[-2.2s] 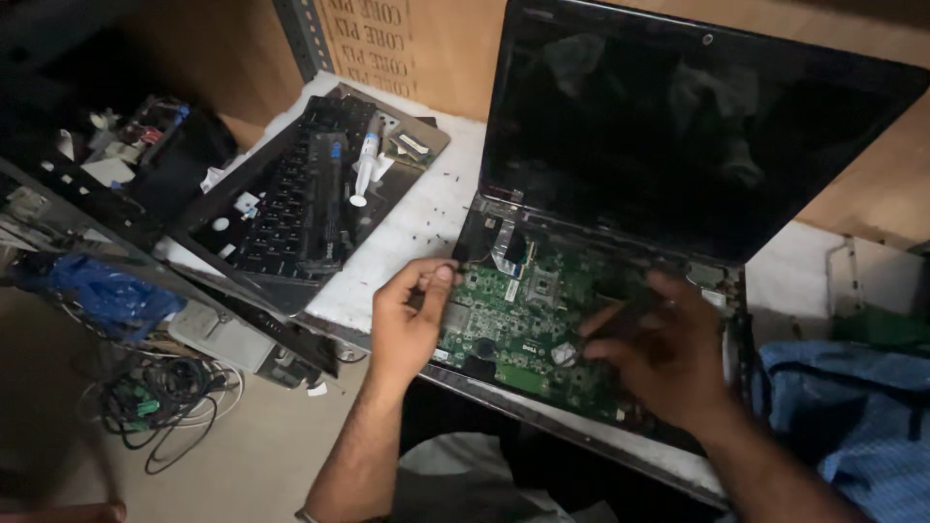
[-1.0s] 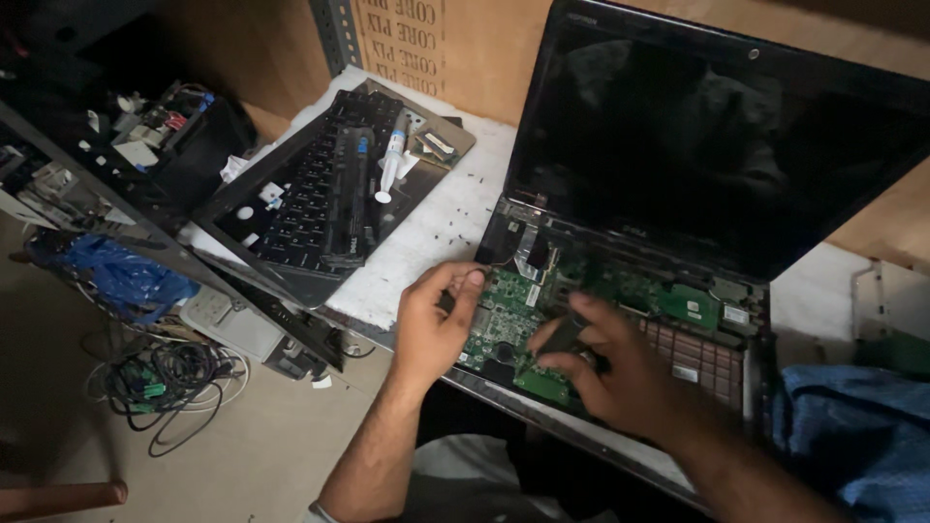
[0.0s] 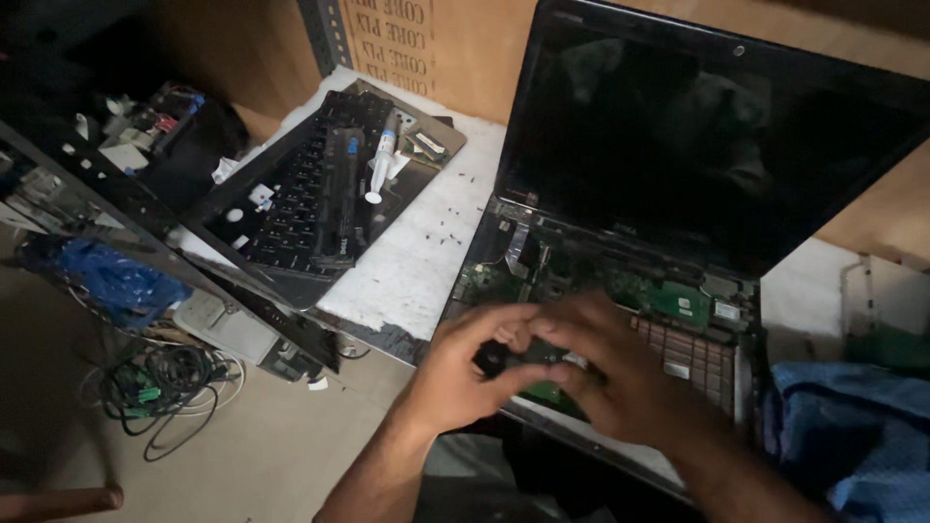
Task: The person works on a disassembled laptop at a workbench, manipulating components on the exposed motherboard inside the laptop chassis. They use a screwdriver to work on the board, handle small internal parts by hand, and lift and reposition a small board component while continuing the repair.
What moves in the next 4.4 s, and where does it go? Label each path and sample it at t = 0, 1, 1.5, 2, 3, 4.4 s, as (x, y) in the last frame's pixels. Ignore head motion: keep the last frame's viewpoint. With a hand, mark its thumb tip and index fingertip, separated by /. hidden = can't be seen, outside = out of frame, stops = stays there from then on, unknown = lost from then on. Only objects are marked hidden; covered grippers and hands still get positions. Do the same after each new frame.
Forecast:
left hand: (548, 366)/(542, 305) (551, 378)/(554, 306) (536, 374)/(555, 298) (528, 372)/(551, 291) (410, 261)/(422, 250) (425, 250)/(422, 233)
right hand: (552, 372)/(547, 323) (540, 369)/(554, 330) (543, 377)/(555, 333) (550, 373)/(564, 333) (541, 361)/(545, 311) (534, 379)/(537, 358)

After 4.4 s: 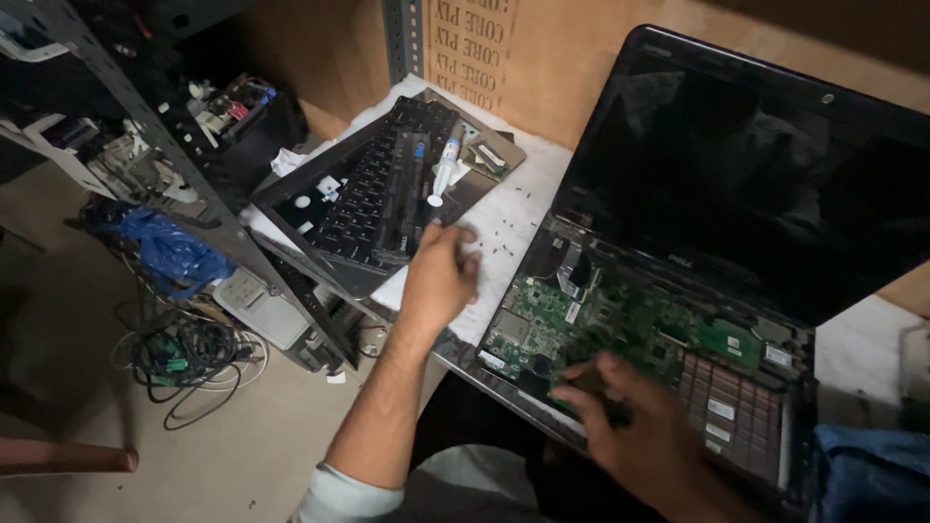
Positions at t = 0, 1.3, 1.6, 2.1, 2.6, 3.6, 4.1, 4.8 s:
dark-handled screwdriver: (587, 381) (808, 285) (785, 285) (757, 283) (733, 282) (701, 274) (738, 238) (694, 247)
left hand: (474, 258)/(473, 240) (569, 271)/(589, 264) (659, 254)/(669, 259) (640, 284)/(642, 268) (638, 299)/(631, 284) (617, 301)/(629, 300) (604, 261)/(619, 255) (606, 272)/(613, 266)
right hand: (572, 398)/(577, 377) (773, 278)/(910, 258) (752, 280)/(881, 261) (729, 282)/(853, 257) (702, 292)/(794, 255) (671, 299)/(744, 244) (708, 263)/(782, 191) (671, 273)/(728, 208)

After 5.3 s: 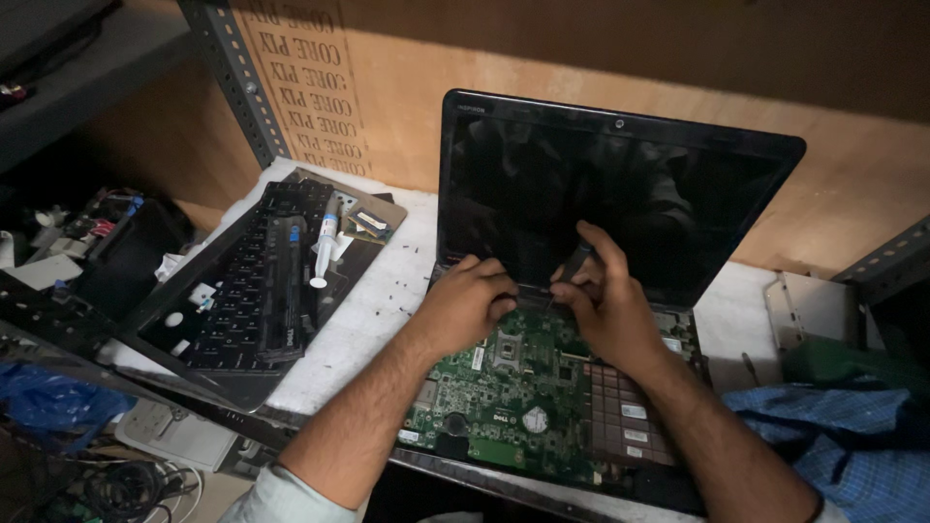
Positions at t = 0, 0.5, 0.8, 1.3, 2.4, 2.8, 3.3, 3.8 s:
left hand: (508, 307)/(511, 296) (508, 309)/(511, 294) (510, 310)/(511, 296) (558, 324)/(558, 258) (556, 293)/(566, 258) (562, 290)/(565, 251) (561, 293)/(565, 245) (567, 281)/(575, 242)

